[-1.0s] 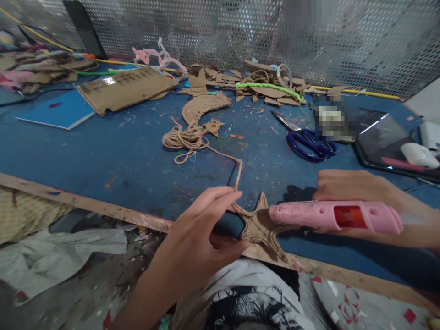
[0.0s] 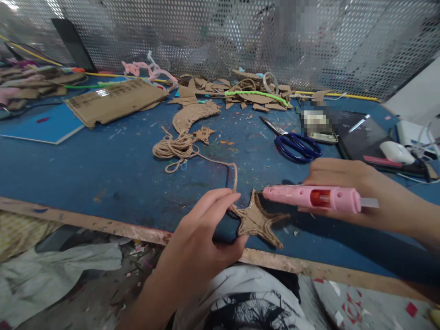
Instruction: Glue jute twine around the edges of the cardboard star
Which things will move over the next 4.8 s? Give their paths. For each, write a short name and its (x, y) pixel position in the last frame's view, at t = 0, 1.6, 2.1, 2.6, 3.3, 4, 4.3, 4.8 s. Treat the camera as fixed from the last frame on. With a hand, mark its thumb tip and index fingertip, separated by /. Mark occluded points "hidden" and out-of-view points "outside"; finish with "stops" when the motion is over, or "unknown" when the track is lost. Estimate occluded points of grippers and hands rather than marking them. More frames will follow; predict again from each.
pink hot glue gun: (311, 198) (343, 177) (294, 169) stops
twine-edged cardboard star: (256, 220) (256, 217) (270, 220) (261, 217) (270, 197) (258, 211) (268, 239) (257, 205)
left hand: (236, 230)/(240, 195) (236, 229)/(240, 196) (253, 230)/(253, 204) (249, 206)/(251, 194) (237, 212)/(221, 180) (242, 193)/(245, 185) (248, 215)/(256, 209) (247, 186)/(252, 175)
right hand: (308, 202)/(312, 206) (319, 197)/(301, 188) (301, 199)/(297, 177) (267, 248)/(274, 215) (288, 213)/(294, 209) (302, 192)/(305, 166) (262, 227)/(241, 216) (284, 202)/(293, 206)

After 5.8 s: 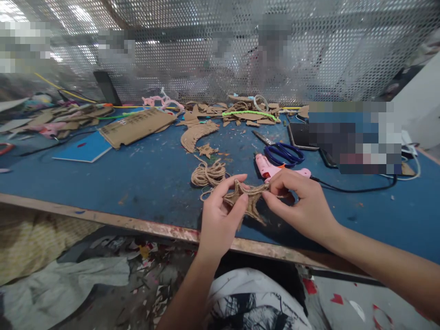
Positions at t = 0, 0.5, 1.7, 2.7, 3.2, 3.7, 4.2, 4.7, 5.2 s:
twine-edged cardboard star: (246, 200) (246, 201) (243, 203) (245, 205) (245, 206) (244, 209) (243, 210) (247, 205) (237, 181)
left hand: (247, 194)/(246, 176) (246, 194)/(245, 177) (251, 201)/(248, 182) (243, 196)/(247, 183) (241, 195)/(247, 184) (240, 194)/(247, 187) (238, 191)/(246, 188) (239, 187)/(247, 181) (230, 185)/(219, 172)
right hand: (268, 194)/(277, 202) (266, 195)/(274, 200) (266, 196)/(264, 196) (267, 196)/(265, 198) (266, 197)/(265, 199) (266, 201)/(265, 202) (266, 202)/(265, 204) (264, 193)/(263, 194) (298, 151)/(294, 152)

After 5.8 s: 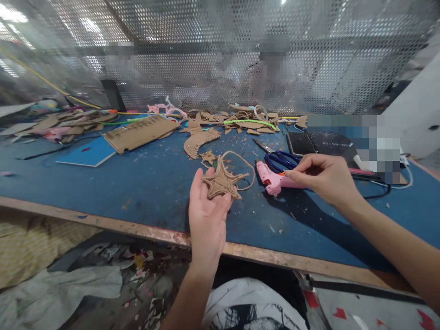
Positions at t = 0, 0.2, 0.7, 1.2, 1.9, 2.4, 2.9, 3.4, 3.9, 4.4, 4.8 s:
pink hot glue gun: (274, 180) (274, 180) (274, 186) (301, 199) (297, 200) (301, 207) (302, 209) (294, 173) (298, 169) stops
twine-edged cardboard star: (223, 181) (227, 183) (225, 182) (229, 191) (235, 193) (232, 192) (226, 191) (213, 189) (231, 206) (258, 214) (268, 219)
left hand: (232, 194)/(205, 170) (232, 193)/(209, 170) (223, 192)/(203, 179) (227, 199)/(211, 175) (232, 200)/(218, 173) (228, 198)/(215, 173) (220, 199)/(210, 173) (204, 197)/(195, 176) (222, 216)/(218, 183) (265, 235)/(250, 197) (273, 245)/(259, 203)
right hand: (285, 171)/(296, 179) (284, 181)/(285, 178) (289, 191)/(275, 177) (285, 208)/(289, 203) (285, 207)/(288, 204) (285, 217)/(298, 214) (285, 220)/(298, 218) (292, 175)/(301, 181) (270, 198)/(261, 178) (271, 195)/(267, 195) (276, 194)/(276, 197)

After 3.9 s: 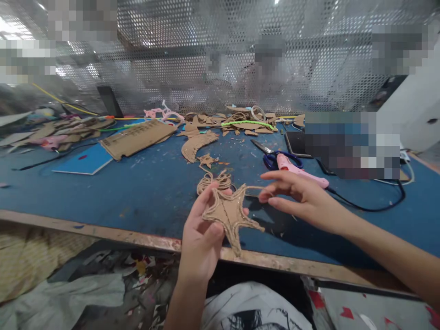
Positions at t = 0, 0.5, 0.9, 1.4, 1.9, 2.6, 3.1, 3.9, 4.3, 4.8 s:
twine-edged cardboard star: (230, 213) (258, 220) (267, 225) (266, 222) (268, 230) (264, 235) (262, 233) (264, 233) (262, 231) (253, 223)
left hand: (219, 223)/(216, 188) (265, 243)/(249, 203) (274, 252)/(258, 209) (274, 246)/(256, 208) (273, 251)/(257, 209) (259, 250)/(250, 206) (253, 243)/(250, 202) (257, 249)/(256, 205) (261, 245)/(258, 203) (257, 242)/(239, 201)
right hand: (270, 202)/(259, 181) (271, 199)/(267, 199) (275, 197)/(275, 201) (279, 204)/(272, 202) (281, 213)/(283, 200) (278, 221)/(281, 201) (278, 216)/(283, 203) (283, 233)/(281, 212) (277, 230)/(280, 211) (278, 218)/(279, 221)

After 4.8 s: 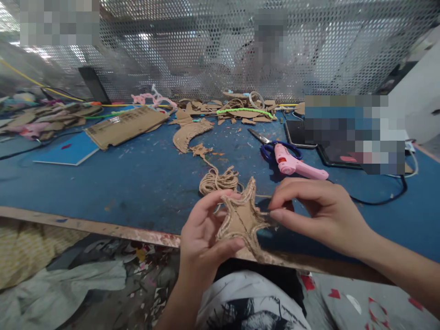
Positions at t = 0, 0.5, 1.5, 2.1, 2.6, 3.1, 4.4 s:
twine-edged cardboard star: (243, 220) (250, 222) (262, 214) (261, 216) (233, 212) (251, 199) (226, 178)
left hand: (245, 243)/(228, 196) (256, 247)/(240, 200) (263, 224)/(252, 185) (258, 226)/(248, 187) (237, 235)/(225, 192) (226, 183)/(250, 186) (217, 174)/(218, 167)
right hand: (271, 214)/(272, 218) (265, 225)/(268, 215) (272, 221)/(270, 198) (268, 210)/(269, 199) (269, 214)/(274, 213) (272, 215)/(270, 219) (292, 171)/(290, 162)

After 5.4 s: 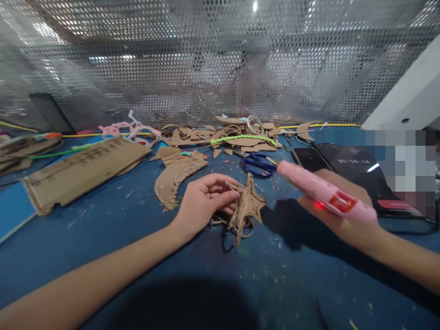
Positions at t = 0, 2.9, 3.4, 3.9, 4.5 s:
pink hot glue gun: hidden hidden (319, 180) (320, 195) (321, 215)
twine-edged cardboard star: (248, 204) (275, 200) (275, 199) (258, 193) (258, 194)
left hand: (242, 194)/(237, 186) (267, 198)/(261, 192) (261, 194)/(255, 190) (249, 194)/(237, 193) (251, 198)/(242, 194)

